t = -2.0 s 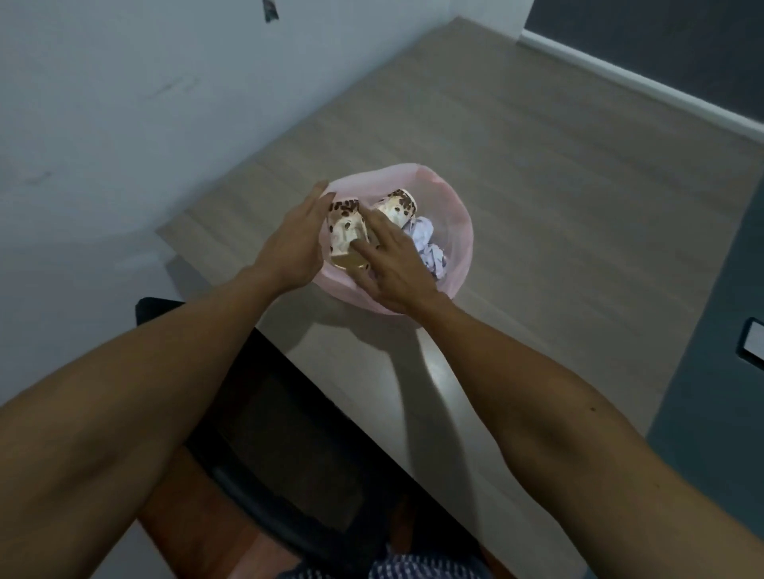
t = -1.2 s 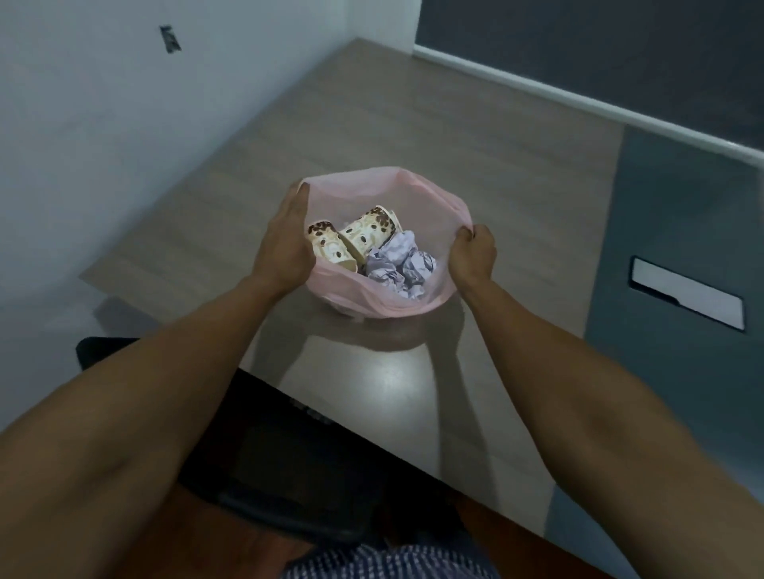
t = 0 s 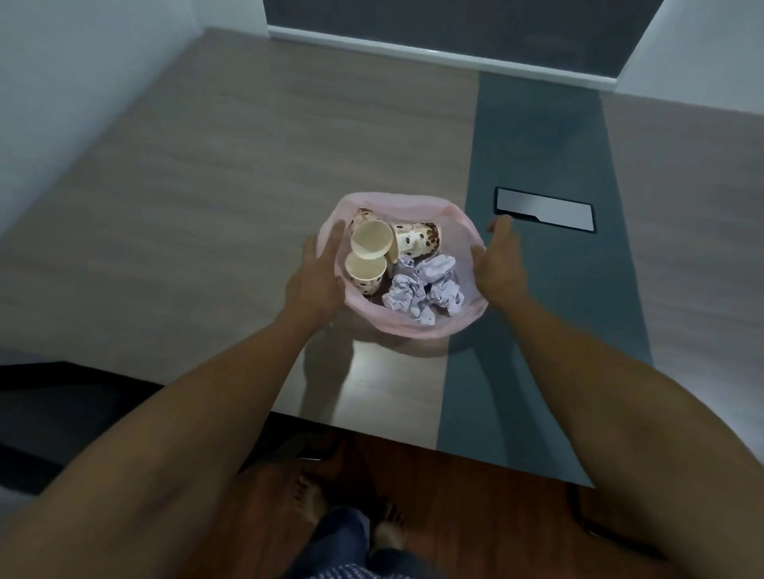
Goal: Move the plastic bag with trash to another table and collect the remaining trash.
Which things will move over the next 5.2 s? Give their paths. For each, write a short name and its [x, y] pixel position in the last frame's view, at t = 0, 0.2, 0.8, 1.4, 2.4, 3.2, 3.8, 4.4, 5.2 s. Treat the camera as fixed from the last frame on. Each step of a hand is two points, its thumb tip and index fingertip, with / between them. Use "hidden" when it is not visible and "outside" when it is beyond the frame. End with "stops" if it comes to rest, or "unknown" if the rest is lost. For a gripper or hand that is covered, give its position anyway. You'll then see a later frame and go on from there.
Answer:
black mesh office chair: [84, 424] [84, 424] [84, 424] [117, 457] [24, 469] outside [11, 463] stops
crumpled white paper ball: hidden hidden hidden hidden hidden [87, 468] [87, 468] [87, 468] [123, 455]
left hand: [337, 278]/[337, 222] [309, 284]/[314, 220] [283, 288]/[275, 257] outside outside outside outside [126, 496]/[95, 491] [130, 483]/[100, 485]
right hand: [477, 247]/[488, 232] [494, 263]/[482, 247] [418, 269]/[415, 256] [268, 413]/[248, 385] [132, 552]/[141, 535] outside [82, 512]/[76, 484] [146, 448]/[107, 448] [145, 439]/[139, 440]

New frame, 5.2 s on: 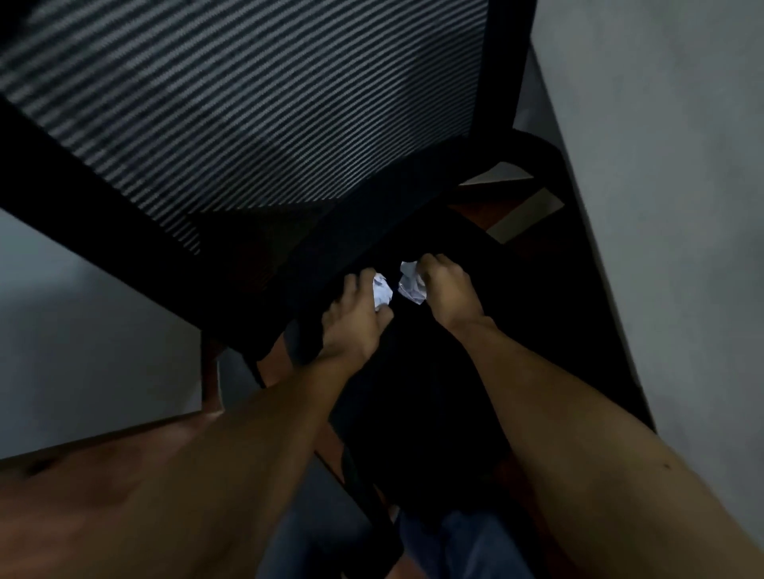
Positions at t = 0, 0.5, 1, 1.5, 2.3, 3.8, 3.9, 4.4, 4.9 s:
black mesh office chair: [334, 227] [334, 227] [334, 227] [334, 227] [334, 227] [374, 163] [368, 144] [373, 149] [379, 175]
crumpled white paper ball: [380, 291] [400, 257] hidden hidden hidden hidden hidden hidden hidden
crumpled white paper ball: [412, 282] [574, 308] hidden hidden hidden hidden hidden hidden hidden
left hand: [386, 310]/[372, 275] [401, 310]/[385, 244] unknown
right hand: [432, 288]/[429, 284] [590, 341]/[601, 331] unknown

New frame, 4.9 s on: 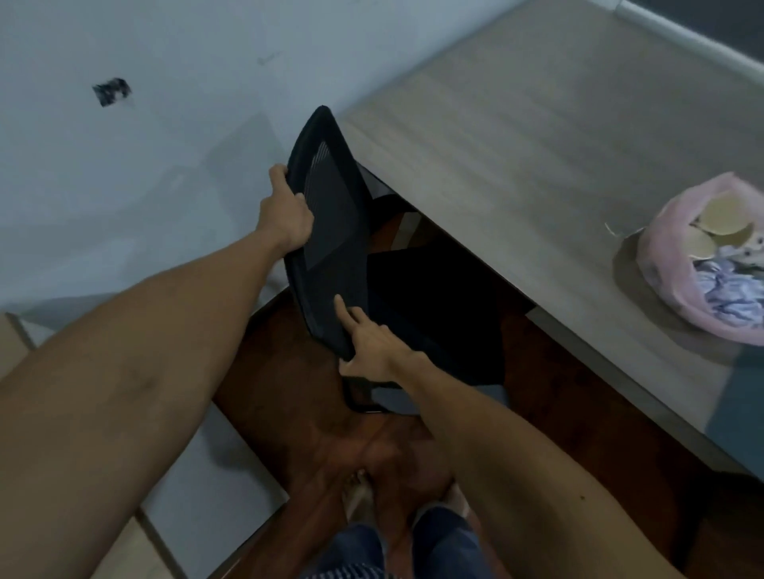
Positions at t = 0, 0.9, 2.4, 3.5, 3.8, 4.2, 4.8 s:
pink plastic trash bag: [707, 259] [707, 259] [707, 259] [679, 220] [628, 159] [473, 95] [1, 335]
black mesh office chair: [340, 257] [446, 296] [457, 322] stops
left hand: [297, 195]/[287, 174] [440, 216]/[392, 198] [725, 251]/[711, 229] [710, 201]/[704, 161] [656, 148]/[650, 92] [452, 106]/[418, 23] outside
right hand: [339, 364]/[338, 294] [553, 356]/[565, 341] outside outside outside outside outside/[28, 180]

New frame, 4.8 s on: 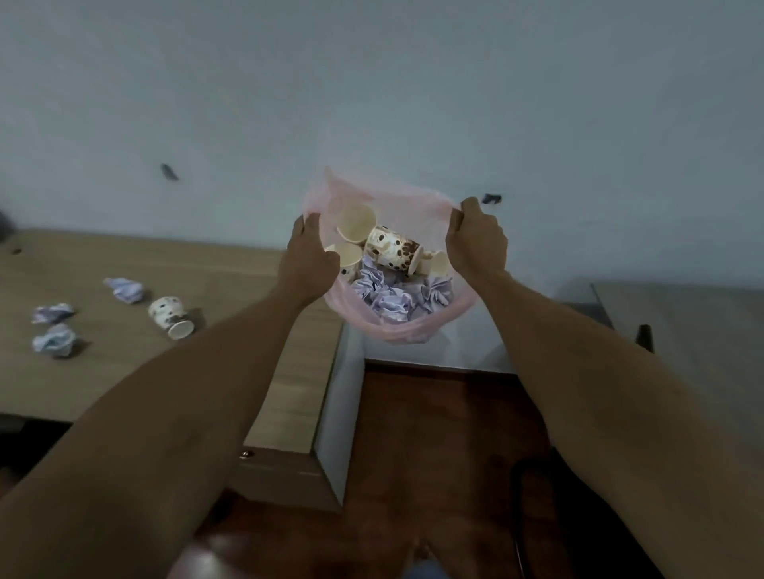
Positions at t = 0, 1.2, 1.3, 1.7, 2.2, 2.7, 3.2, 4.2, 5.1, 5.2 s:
pink plastic trash bag: [392, 259] [220, 255] [213, 251] [208, 256] [209, 253] [212, 253] [203, 254] [163, 260] stops
paper cup with coffee bean print: [172, 318] [172, 318] [172, 318] [173, 323] [198, 245] [127, 288] stops
crumpled white paper ball: [125, 289] [125, 289] [125, 289] [125, 289] [125, 289] [125, 289] [125, 289] [110, 285] [96, 269] [96, 269]
left hand: [329, 256]/[317, 216] [161, 269]/[142, 226] [163, 265]/[144, 223] [160, 300]/[153, 301] [170, 241]/[169, 252] [206, 268]/[205, 263] [149, 268]/[152, 253] [109, 285]/[106, 281] [125, 268]/[122, 263] [121, 278]/[118, 268]
right hand: [461, 210]/[466, 215] [253, 199]/[265, 208] [248, 199]/[260, 209] [235, 216]/[248, 223] [238, 221]/[248, 226] [243, 227]/[250, 232] [227, 217]/[245, 226] [187, 217]/[203, 229] [184, 226]/[195, 236] [177, 227]/[195, 229]

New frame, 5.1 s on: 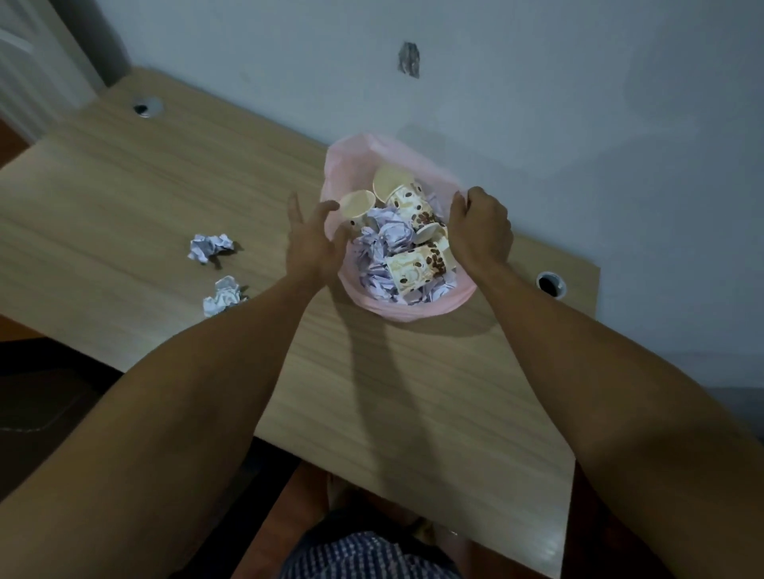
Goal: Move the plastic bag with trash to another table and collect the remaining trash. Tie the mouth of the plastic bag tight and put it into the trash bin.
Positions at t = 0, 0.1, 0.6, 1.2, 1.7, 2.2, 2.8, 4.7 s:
pink plastic trash bag: [400, 229] [394, 231] [320, 204] [302, 206] [303, 205] [306, 209] [309, 213] [448, 220]
small crumpled white paper: [210, 247] [210, 247] [210, 247] [218, 251] [322, 185] hidden hidden hidden
large crumpled white paper ball: [223, 296] [223, 296] [223, 296] [223, 296] [223, 296] [240, 253] [266, 185] hidden
left hand: [346, 227]/[335, 212] [331, 235]/[322, 212] [230, 207]/[227, 177] [223, 255]/[212, 247] [313, 187]/[304, 178] [260, 281]/[235, 251] [283, 217]/[249, 185] [311, 99]/[316, 98]
right hand: [462, 194]/[466, 211] [450, 191]/[465, 197] [395, 149]/[404, 158] [375, 158]/[387, 165] [376, 153]/[386, 162] [374, 163]/[384, 168] [387, 166]/[391, 170] [640, 178]/[652, 170]

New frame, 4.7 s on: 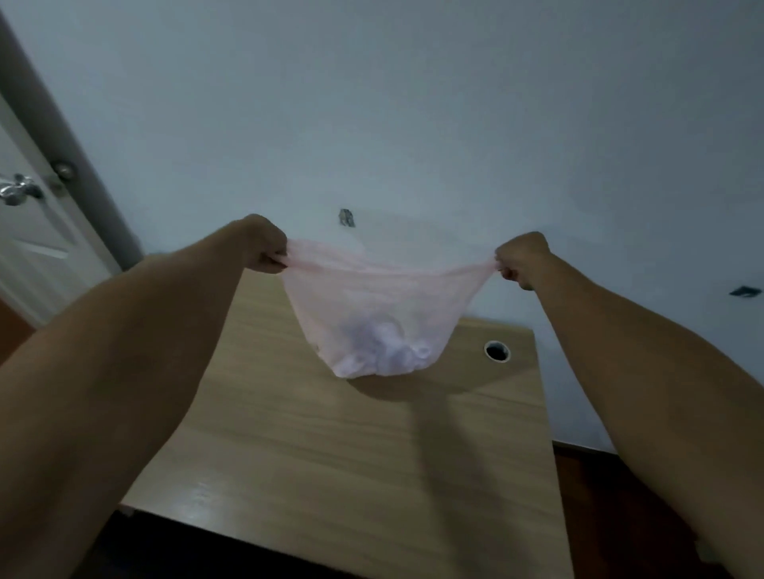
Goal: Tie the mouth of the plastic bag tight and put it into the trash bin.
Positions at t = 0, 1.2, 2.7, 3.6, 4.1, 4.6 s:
pink plastic trash bag: [384, 310] [397, 304] [391, 320] [381, 342] [390, 342] [391, 340]
left hand: [280, 254]/[283, 253] [288, 256]/[283, 243] [268, 250]/[284, 256] [313, 263]/[297, 260] [378, 289]/[368, 299] [378, 301]/[372, 310]
right hand: [503, 261]/[505, 255] [520, 266]/[521, 260] [513, 283]/[501, 283] [406, 301]/[409, 316] [395, 305]/[402, 293] [405, 302]/[402, 291]

